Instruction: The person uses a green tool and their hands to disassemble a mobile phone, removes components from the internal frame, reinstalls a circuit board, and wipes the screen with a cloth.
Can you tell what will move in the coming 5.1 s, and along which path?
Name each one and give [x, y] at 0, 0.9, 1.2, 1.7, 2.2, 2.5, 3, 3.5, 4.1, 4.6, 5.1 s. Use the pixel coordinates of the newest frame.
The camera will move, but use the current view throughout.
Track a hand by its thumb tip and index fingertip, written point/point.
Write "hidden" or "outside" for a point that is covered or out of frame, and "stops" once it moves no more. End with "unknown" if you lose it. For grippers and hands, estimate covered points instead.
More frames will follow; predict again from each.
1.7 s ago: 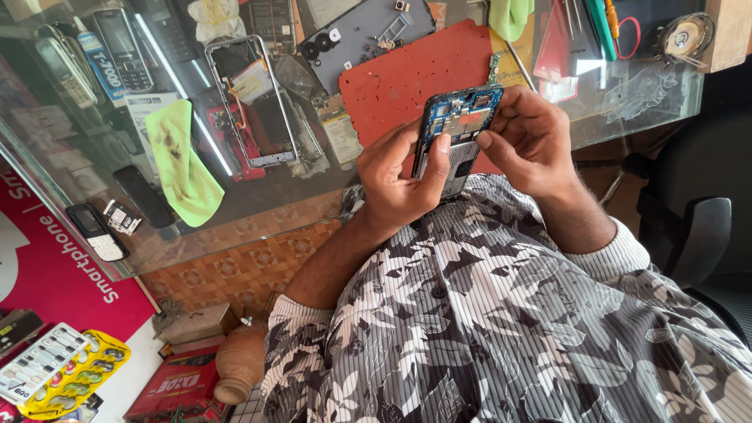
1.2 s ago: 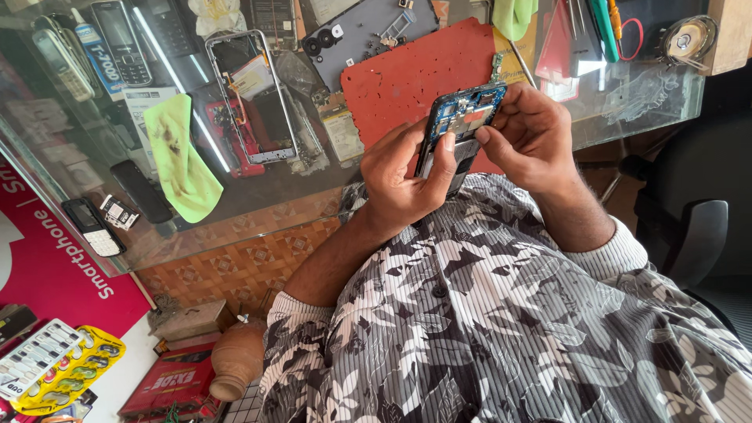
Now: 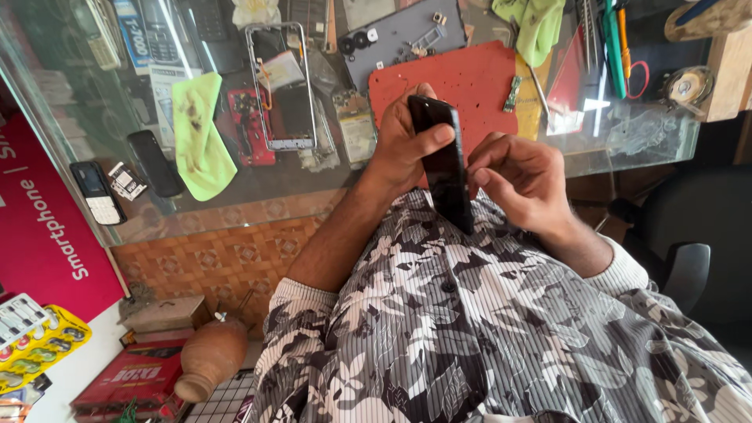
right hand: [483, 172]/[478, 174] [471, 175]/[479, 178] stops

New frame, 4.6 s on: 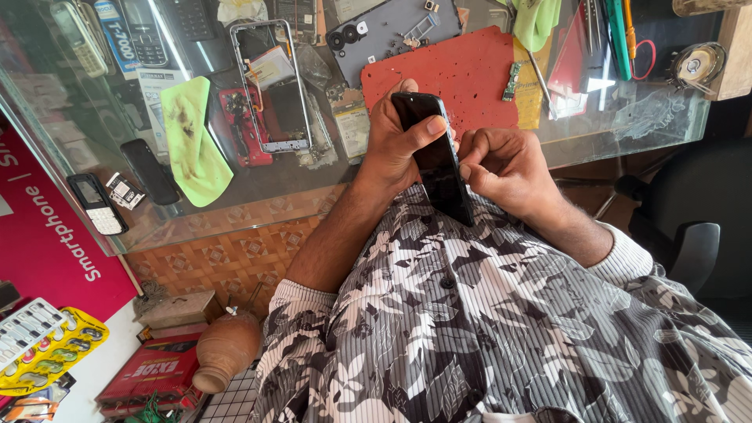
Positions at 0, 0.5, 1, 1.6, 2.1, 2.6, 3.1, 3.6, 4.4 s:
left hand: [439, 119]/[415, 108] [439, 119]/[416, 106] [439, 118]/[414, 108] [439, 118]/[414, 107] [438, 118]/[415, 105] [438, 118]/[413, 106] [439, 120]/[413, 109] [440, 123]/[410, 111] [432, 134]/[410, 120]

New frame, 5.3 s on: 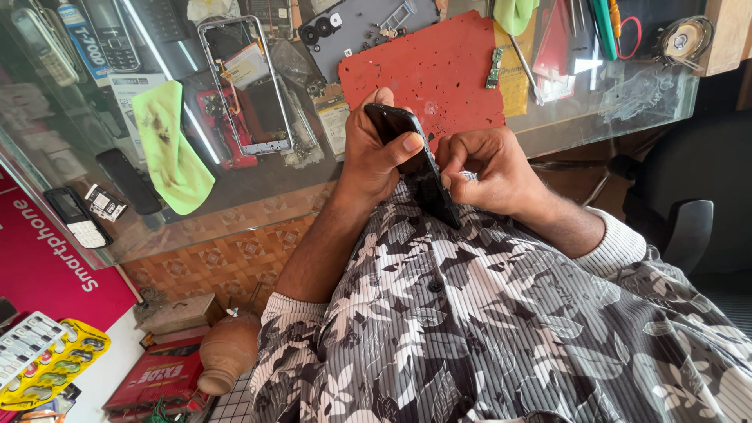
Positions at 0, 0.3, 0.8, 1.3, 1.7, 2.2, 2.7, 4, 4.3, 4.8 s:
opened smartphone with exposed blue circuit board: [417, 165] [416, 164] [417, 164] [417, 164] [412, 160] [414, 161] [417, 161] [400, 138] [409, 125] [417, 138]
left hand: [418, 136]/[385, 123] [417, 136]/[385, 122] [418, 135]/[383, 122] [416, 137]/[383, 122] [407, 133]/[381, 118] [407, 130]/[385, 114] [415, 128]/[388, 116] [357, 109]/[401, 80] [380, 119]/[396, 102] [376, 146]/[394, 119]
right hand: [451, 180]/[460, 181] [451, 180]/[462, 182] [451, 181]/[461, 181] [451, 180]/[459, 181] [445, 178]/[456, 182] [442, 177]/[452, 182] [450, 174]/[460, 178] [432, 178]/[439, 169] [441, 164]/[453, 157] [458, 168]/[459, 160]

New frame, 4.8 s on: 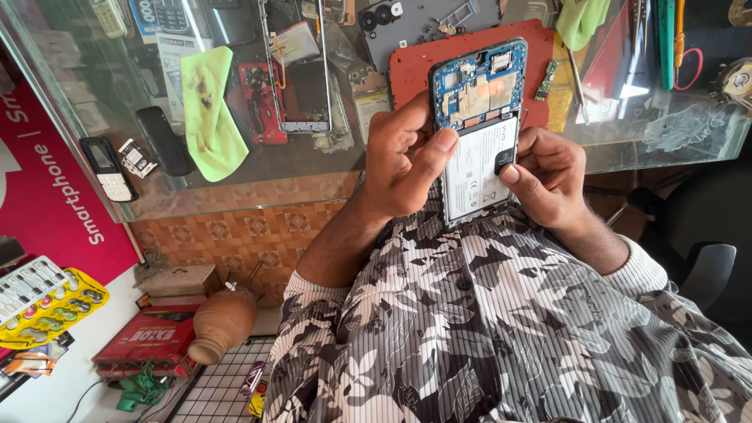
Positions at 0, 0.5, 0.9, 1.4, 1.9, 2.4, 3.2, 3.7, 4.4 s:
opened smartphone with exposed blue circuit board: [477, 132] [479, 132] [478, 137] [482, 151] [505, 131] [511, 125] [531, 129] [537, 129] [525, 131]
left hand: [445, 131]/[465, 107] [460, 141]/[470, 106] [463, 141]/[467, 110] [468, 158]/[468, 133] [498, 152]/[490, 111] [502, 149]/[494, 110] [521, 151]/[517, 119] [528, 152]/[525, 118] [507, 134]/[520, 107]
right hand: [508, 169]/[508, 161] [503, 178]/[518, 172] [494, 181]/[522, 178] [494, 184]/[524, 178] [525, 139]/[546, 130] [531, 135]/[539, 130] [552, 137]/[586, 107] [544, 136]/[580, 109] [544, 126]/[564, 102]

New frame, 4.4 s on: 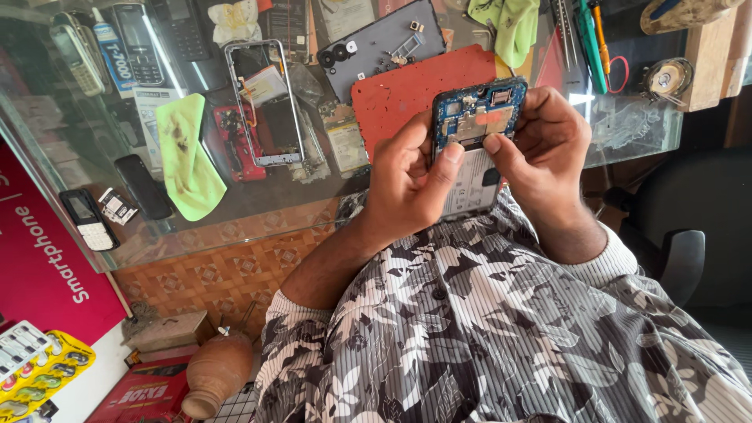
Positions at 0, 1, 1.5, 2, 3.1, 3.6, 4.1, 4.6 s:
opened smartphone with exposed blue circuit board: [474, 145] [454, 164] [454, 170] [458, 171] [467, 179] [445, 163] [470, 187] [463, 225]
left hand: [457, 148]/[465, 124] [437, 151]/[446, 142] [450, 162]/[442, 153] [458, 166]/[446, 156] [468, 178]/[449, 169] [439, 147]/[442, 141] [424, 232]/[419, 143] [428, 265]/[431, 227]
right hand: [490, 139]/[505, 116] [487, 140]/[504, 153] [507, 137]/[500, 127] [508, 142]/[508, 128] [512, 152]/[510, 147] [475, 149]/[479, 129] [477, 144]/[463, 145] [452, 185]/[440, 187]

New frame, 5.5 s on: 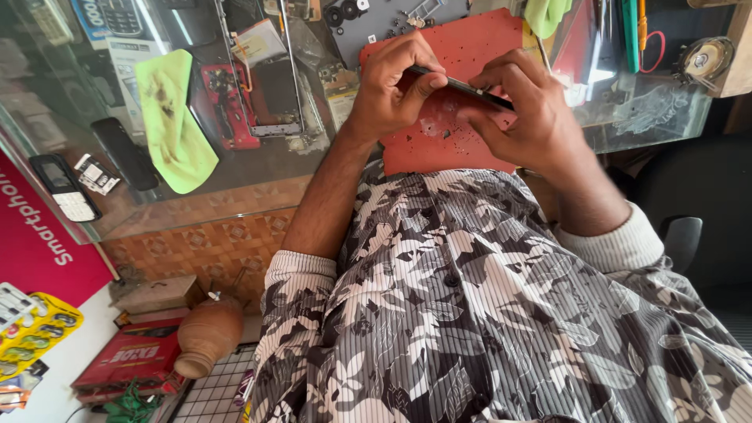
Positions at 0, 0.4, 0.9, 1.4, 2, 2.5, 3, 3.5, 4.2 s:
left hand: [451, 80]/[434, 76] [442, 67]/[419, 77] [445, 65]/[424, 75] [440, 65]/[430, 78] [420, 51]/[425, 76] stops
right hand: [472, 107]/[486, 86] [480, 95]/[487, 89] [482, 87]/[486, 95] [477, 91]/[486, 99] [480, 88]/[491, 101] [476, 91]/[491, 105] stops

